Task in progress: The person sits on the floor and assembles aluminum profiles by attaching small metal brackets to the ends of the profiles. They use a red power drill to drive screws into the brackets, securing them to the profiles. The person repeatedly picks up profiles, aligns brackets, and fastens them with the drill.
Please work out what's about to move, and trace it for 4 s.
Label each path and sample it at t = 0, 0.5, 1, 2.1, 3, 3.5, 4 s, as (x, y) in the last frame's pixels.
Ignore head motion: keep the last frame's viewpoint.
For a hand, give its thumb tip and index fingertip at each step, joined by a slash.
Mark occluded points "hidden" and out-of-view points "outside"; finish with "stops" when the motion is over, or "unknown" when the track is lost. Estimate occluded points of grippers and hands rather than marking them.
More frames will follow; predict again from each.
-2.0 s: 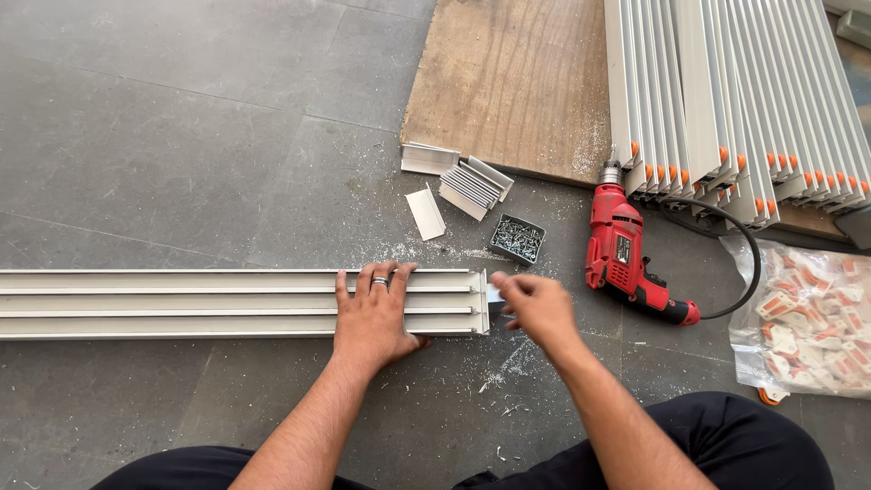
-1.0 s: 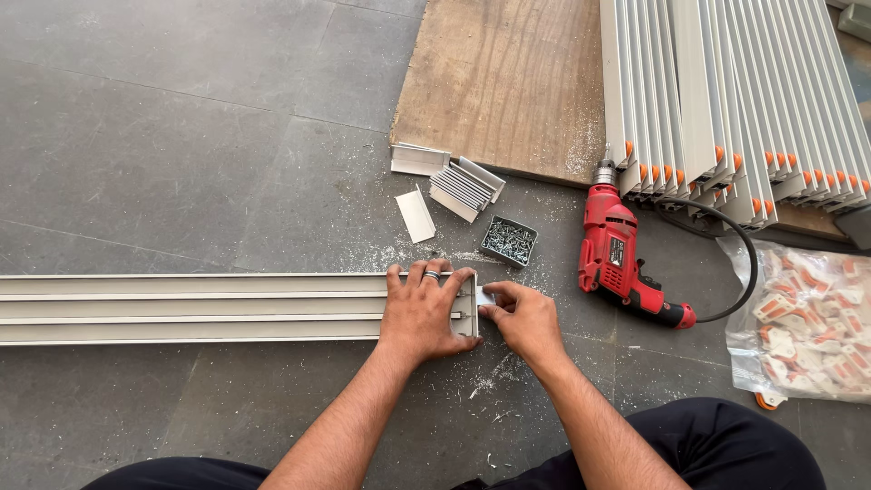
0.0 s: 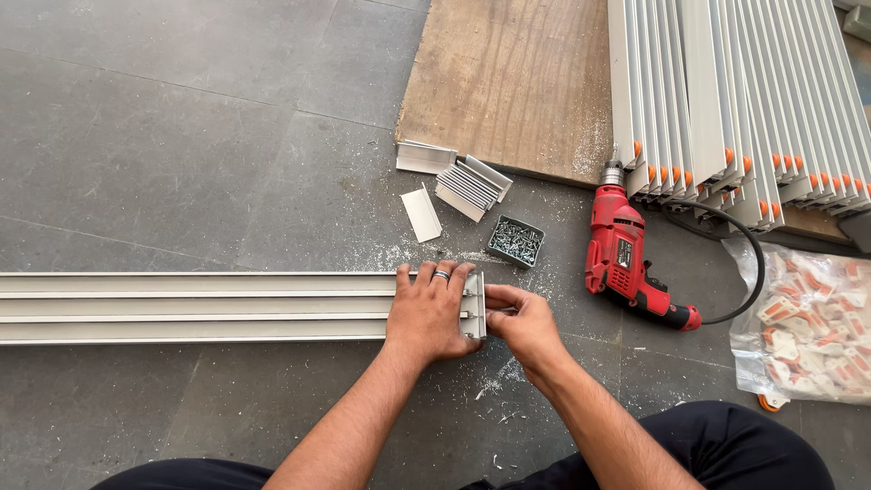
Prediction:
red power drill: (621, 253) (621, 253) (616, 267) (610, 331) (610, 331) (607, 326) (604, 317)
small metal screw: hidden hidden hidden (534, 228) (534, 238) (534, 238) (519, 239)
right hand: (486, 314)/(478, 288) (521, 277)/(535, 254) (588, 262)/(644, 218) (538, 218)/(537, 222) (536, 236)/(529, 225) (621, 405)/(602, 294) (615, 392)/(594, 283)

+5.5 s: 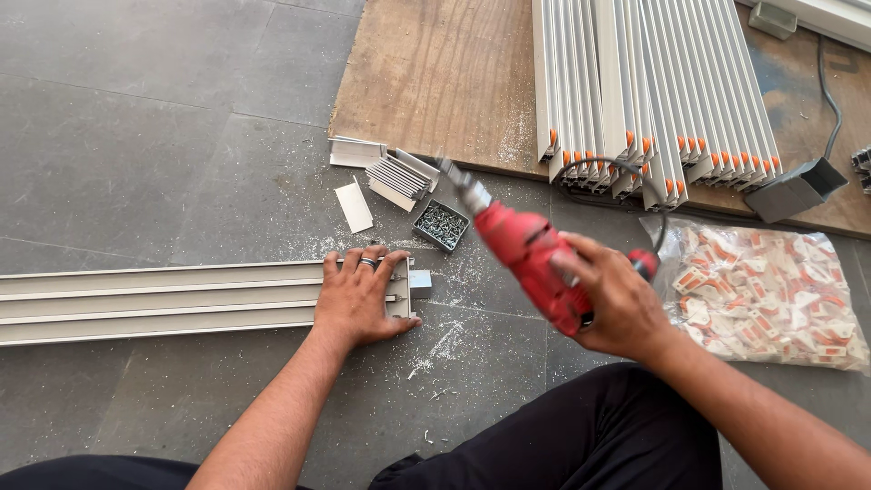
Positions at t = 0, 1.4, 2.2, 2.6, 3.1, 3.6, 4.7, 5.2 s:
long ribbed aluminum profile: (207, 299) (130, 303) (125, 298) (132, 296) (142, 294) (138, 294) (143, 295) (148, 293)
red power drill: (542, 264) (456, 237) (419, 239) (415, 234) (408, 235) stops
right hand: (552, 309)/(553, 253) (440, 271)/(445, 209) (438, 278)/(420, 216) (443, 268)/(419, 211) (437, 264)/(407, 214) stops

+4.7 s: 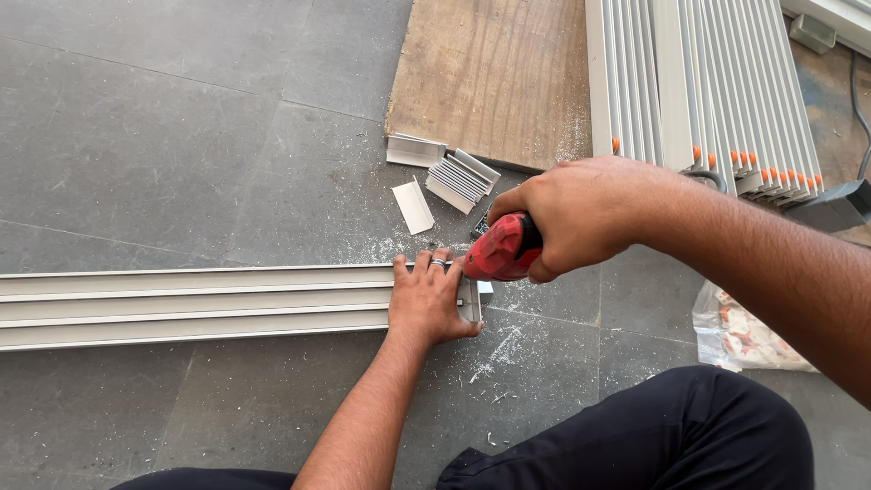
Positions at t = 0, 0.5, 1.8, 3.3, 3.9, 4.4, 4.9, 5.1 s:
long ribbed aluminum profile: (240, 305) (248, 302) (197, 311) (298, 341) stops
red power drill: (508, 248) (509, 247) (496, 262) (646, 251) (625, 241) (597, 260) stops
small aluminum angle bracket: (474, 301) (474, 300) (473, 300) (465, 284) stops
small metal screw: hidden hidden hidden hidden (481, 197) (446, 180) stops
left hand: (476, 334)/(460, 259) (478, 333)/(460, 257) (474, 330)/(463, 253) (493, 224)/(488, 222) (474, 188)/(476, 188) (434, 177)/(440, 180) stops
right hand: (548, 283)/(506, 226) (547, 283)/(505, 226) (539, 280)/(489, 247) (683, 255)/(638, 232) (658, 250)/(613, 236) (630, 273)/(594, 264) stops

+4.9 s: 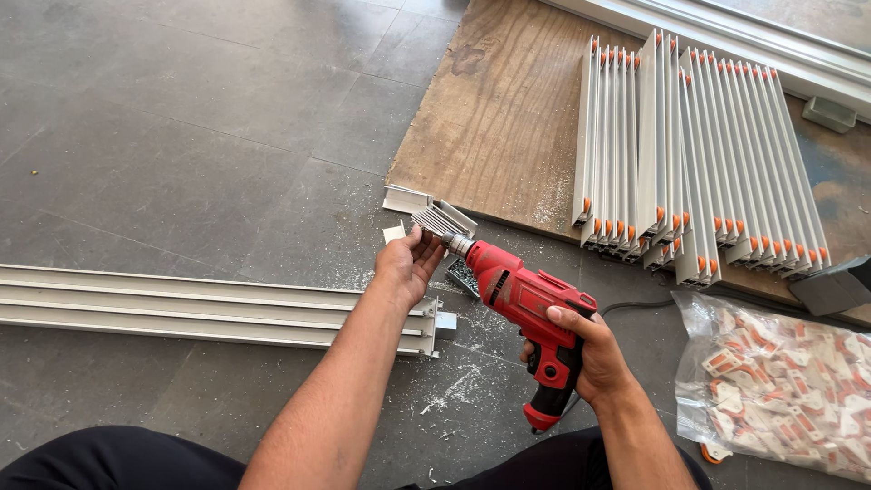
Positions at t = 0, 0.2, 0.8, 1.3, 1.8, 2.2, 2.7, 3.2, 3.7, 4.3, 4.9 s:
long ribbed aluminum profile: (218, 310) (218, 310) (218, 310) (174, 312) (171, 287) (175, 287) (182, 292) (190, 290) (202, 281) (208, 281) (211, 280)
red power drill: (531, 298) (530, 299) (536, 295) (514, 304) (505, 291) (469, 301) (395, 279) (396, 285) (381, 286) stops
small metal screw: (426, 230) (426, 230) (427, 206) (429, 226) (421, 237) (400, 318) hidden hidden hidden hidden hidden
left hand: (414, 228)/(424, 233) (415, 225)/(426, 229) (422, 265)/(405, 255) (437, 359)/(410, 321) (440, 341)/(410, 309) (443, 344)/(410, 314) (447, 345)/(414, 314) stops
right hand: (552, 311)/(533, 302) (553, 312)/(534, 304) (560, 311)/(535, 296) (553, 313)/(534, 301) (546, 310)/(539, 292) (506, 333)/(514, 285) (435, 310)/(444, 267) (434, 321)/(444, 274) (430, 326)/(424, 277) (438, 321)/(423, 281) (437, 314)/(414, 292)

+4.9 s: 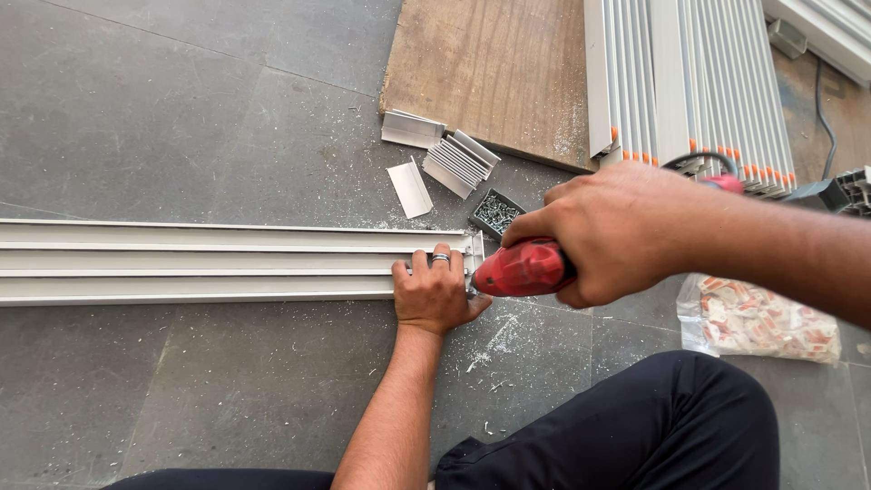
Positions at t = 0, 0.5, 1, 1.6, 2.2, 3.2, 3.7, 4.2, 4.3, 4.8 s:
long ribbed aluminum profile: (242, 263) (217, 248) (197, 255) (72, 241) (60, 215) outside (445, 207) (197, 258) (187, 269) (142, 237)
red power drill: (528, 268) (561, 267) (609, 211) (578, 232) (588, 233) stops
small aluminum angle bracket: (478, 256) (478, 256) (478, 256) (468, 268) hidden hidden outside hidden hidden hidden
left hand: (485, 298)/(448, 264) (487, 297)/(455, 255) (480, 299)/(445, 261) (262, 232)/(220, 224) (122, 217)/(148, 223) outside (210, 195)/(209, 175) (340, 290)/(323, 210) (322, 303)/(299, 214) (191, 273)/(219, 190)
right hand: (574, 287)/(511, 255) (609, 304)/(553, 237) (592, 247)/(619, 189) (522, 269)/(546, 202) (448, 289)/(434, 204) (629, 94)/(548, 75) (739, 224)/(686, 181) (338, 303)/(321, 291) (334, 314)/(312, 300) (493, 259)/(469, 259)

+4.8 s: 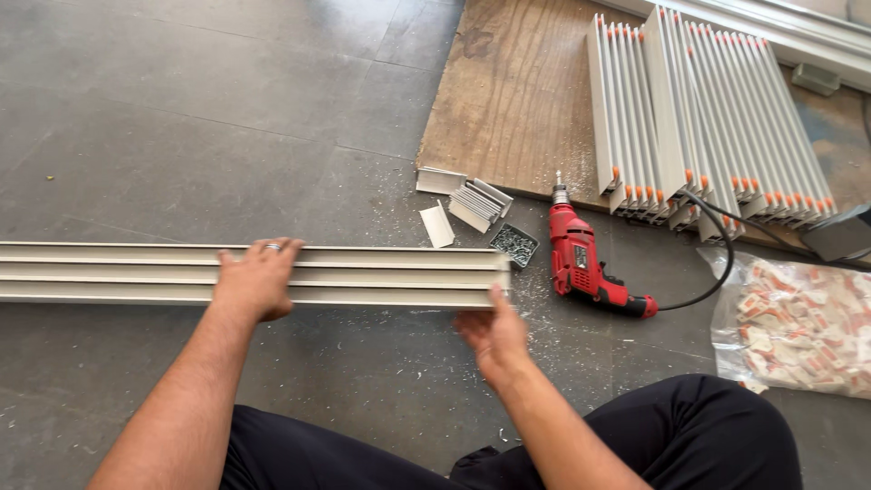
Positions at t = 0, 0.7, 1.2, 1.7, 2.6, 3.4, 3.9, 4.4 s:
long ribbed aluminum profile: (245, 275) (239, 284) (237, 285) (237, 285) (237, 285) (264, 290) (276, 291) (275, 290)
small aluminum angle bracket: (437, 226) (437, 226) (432, 243) (490, 289) (480, 299) (504, 286) (495, 289) (474, 285)
left hand: (272, 296)/(294, 239) (405, 329)/(397, 254) (424, 262)/(387, 222) (469, 299)/(455, 276) (458, 310)/(452, 293) (412, 323)/(422, 257) (425, 323)/(433, 256) (419, 323)/(423, 255)
right hand: (498, 285)/(483, 290) (475, 256)/(477, 246) (453, 238)/(456, 232) (496, 294)/(497, 279) (488, 300)/(490, 285) (506, 278)/(505, 271) (495, 282)/(501, 270) (482, 292)/(475, 280)

